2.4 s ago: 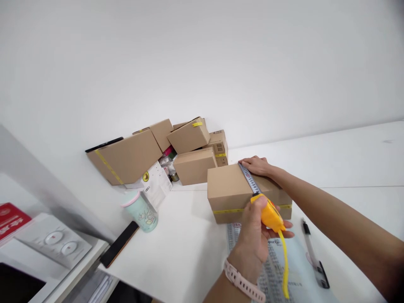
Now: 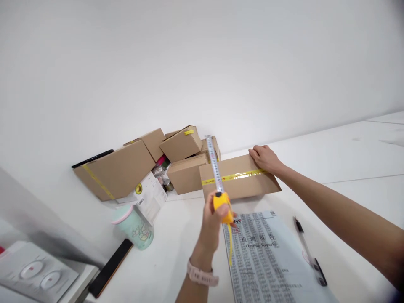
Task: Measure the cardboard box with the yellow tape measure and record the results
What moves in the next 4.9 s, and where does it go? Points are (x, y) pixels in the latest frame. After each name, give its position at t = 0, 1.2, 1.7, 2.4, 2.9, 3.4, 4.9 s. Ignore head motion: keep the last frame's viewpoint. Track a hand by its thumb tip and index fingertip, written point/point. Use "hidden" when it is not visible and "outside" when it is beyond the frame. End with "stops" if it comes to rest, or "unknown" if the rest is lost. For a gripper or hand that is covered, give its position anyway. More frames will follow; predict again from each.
yellow tape measure: (222, 207) (273, 248) (272, 249) outside outside (244, 246) (237, 233)
long cardboard box with yellow tape stripe: (240, 178) (240, 181) (240, 182) (238, 190) stops
black and clear pen: (310, 251) (310, 251) (310, 251) (310, 251) (310, 251) (308, 251) (306, 224)
left hand: (229, 203)/(223, 194) (289, 256)/(262, 228) (286, 256)/(261, 227) outside/(270, 298) outside/(265, 288) (245, 259)/(244, 224) outside/(285, 255)
right hand: (251, 149)/(251, 157) (251, 158)/(236, 157) (251, 157)/(237, 156) (269, 178)/(262, 192) (312, 254)/(313, 276) (295, 235)/(301, 235) (273, 227)/(285, 238)

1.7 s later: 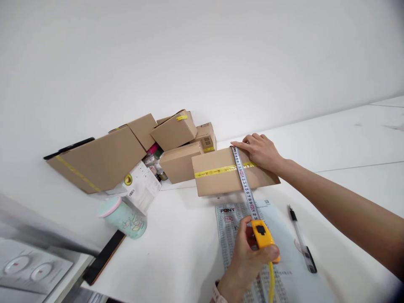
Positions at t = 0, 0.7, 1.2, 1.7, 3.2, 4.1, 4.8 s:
yellow tape measure: (265, 239) outside outside (237, 237) (230, 223) stops
long cardboard box with yellow tape stripe: (235, 171) (232, 180) stops
black and clear pen: (302, 238) (302, 238) (302, 238) (301, 239) (301, 215) stops
left hand: (280, 250)/(255, 218) outside/(260, 286) outside/(255, 277) (237, 252)/(237, 216) outside/(277, 244) unknown
right hand: (247, 145)/(232, 144) (267, 168)/(258, 184) (311, 253)/(309, 273) (288, 224)/(294, 223) (266, 216)/(278, 227) stops

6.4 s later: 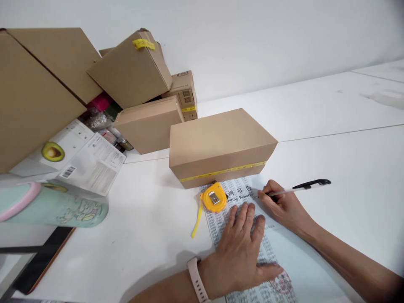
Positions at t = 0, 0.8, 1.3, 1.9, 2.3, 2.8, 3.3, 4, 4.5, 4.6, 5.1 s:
yellow tape measure: (215, 198) (215, 198) (215, 198) (215, 198) (215, 198) (215, 198) (215, 198) (215, 198) (216, 196) (216, 196) (251, 212)
black and clear pen: (296, 188) (294, 188) (293, 187) (294, 187) (295, 186) (296, 185) (293, 186) (297, 211) (272, 214) stops
right hand: (256, 191)/(268, 200) (258, 191)/(268, 200) (258, 192)/(268, 200) (258, 192)/(268, 199) (260, 191)/(268, 199) (260, 191)/(269, 199) (260, 191)/(269, 199) (271, 193)/(267, 192) (288, 192)/(272, 185) (290, 191)/(275, 185) (287, 194)/(275, 219)

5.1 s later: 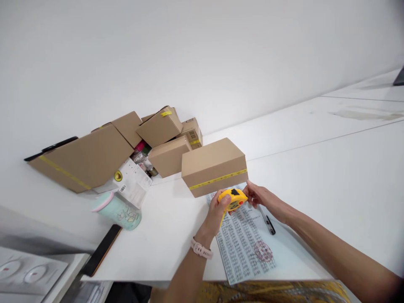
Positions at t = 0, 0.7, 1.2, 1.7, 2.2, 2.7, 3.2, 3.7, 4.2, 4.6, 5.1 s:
yellow tape measure: (234, 199) (166, 168) (172, 167) (171, 166) (210, 207) (213, 177) (218, 176) (220, 184) (182, 195) (178, 188) (169, 173)
long cardboard box with yellow tape stripe: (215, 167) (215, 167) (215, 167) (215, 167) (215, 167) (215, 167) (215, 167) (215, 167) (215, 167) (212, 167) (216, 158)
left hand: (231, 194)/(236, 196) (162, 159)/(167, 164) (167, 158)/(173, 163) (167, 159)/(173, 163) (201, 198)/(215, 199) (203, 161)/(212, 168) (206, 164)/(216, 166) (205, 168)/(218, 172) (178, 188)/(179, 182) (174, 182)/(176, 178) (169, 169)/(170, 165)
right hand: (246, 182)/(247, 201) (236, 140)/(241, 145) (227, 144)/(230, 153) (226, 145)/(233, 149) (209, 135)/(219, 143) (207, 139)/(207, 143) (203, 142)/(206, 148) (205, 143)/(207, 148) (232, 126)/(227, 130) (236, 142)/(228, 145) (224, 129)/(227, 135)

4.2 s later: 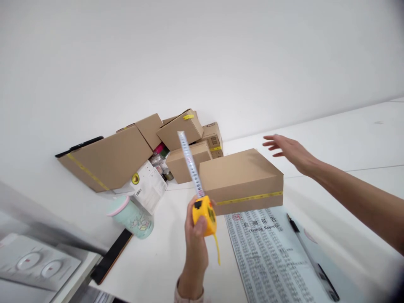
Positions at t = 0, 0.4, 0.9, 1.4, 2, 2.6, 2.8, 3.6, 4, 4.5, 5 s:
yellow tape measure: (205, 216) (198, 204) (190, 186) (271, 234) (280, 237) (279, 236) (278, 261) outside (251, 273) (231, 238) (231, 237)
long cardboard box with yellow tape stripe: (241, 182) (240, 182) (244, 171) (243, 170) (243, 174) (242, 173) (245, 183) (241, 183) stops
black and clear pen: (312, 258) (312, 258) (312, 258) (312, 258) (312, 258) (312, 258) (312, 258) (312, 258) (312, 257) (368, 243) (315, 212)
left hand: (202, 211)/(201, 198) (195, 198)/(196, 191) (192, 183)/(191, 176) (273, 229)/(262, 211) (288, 237)/(264, 214) (293, 239)/(264, 213) (290, 272)/(256, 231) unknown
right hand: (272, 135)/(261, 139) (279, 157)/(264, 157) (259, 138)/(262, 146) (258, 138)/(251, 139) (252, 146)/(234, 146) (252, 146)/(235, 146) (258, 155)/(246, 147) (310, 232)/(296, 232) (289, 232)/(300, 234) (312, 226)/(307, 225) (278, 218)/(280, 223)

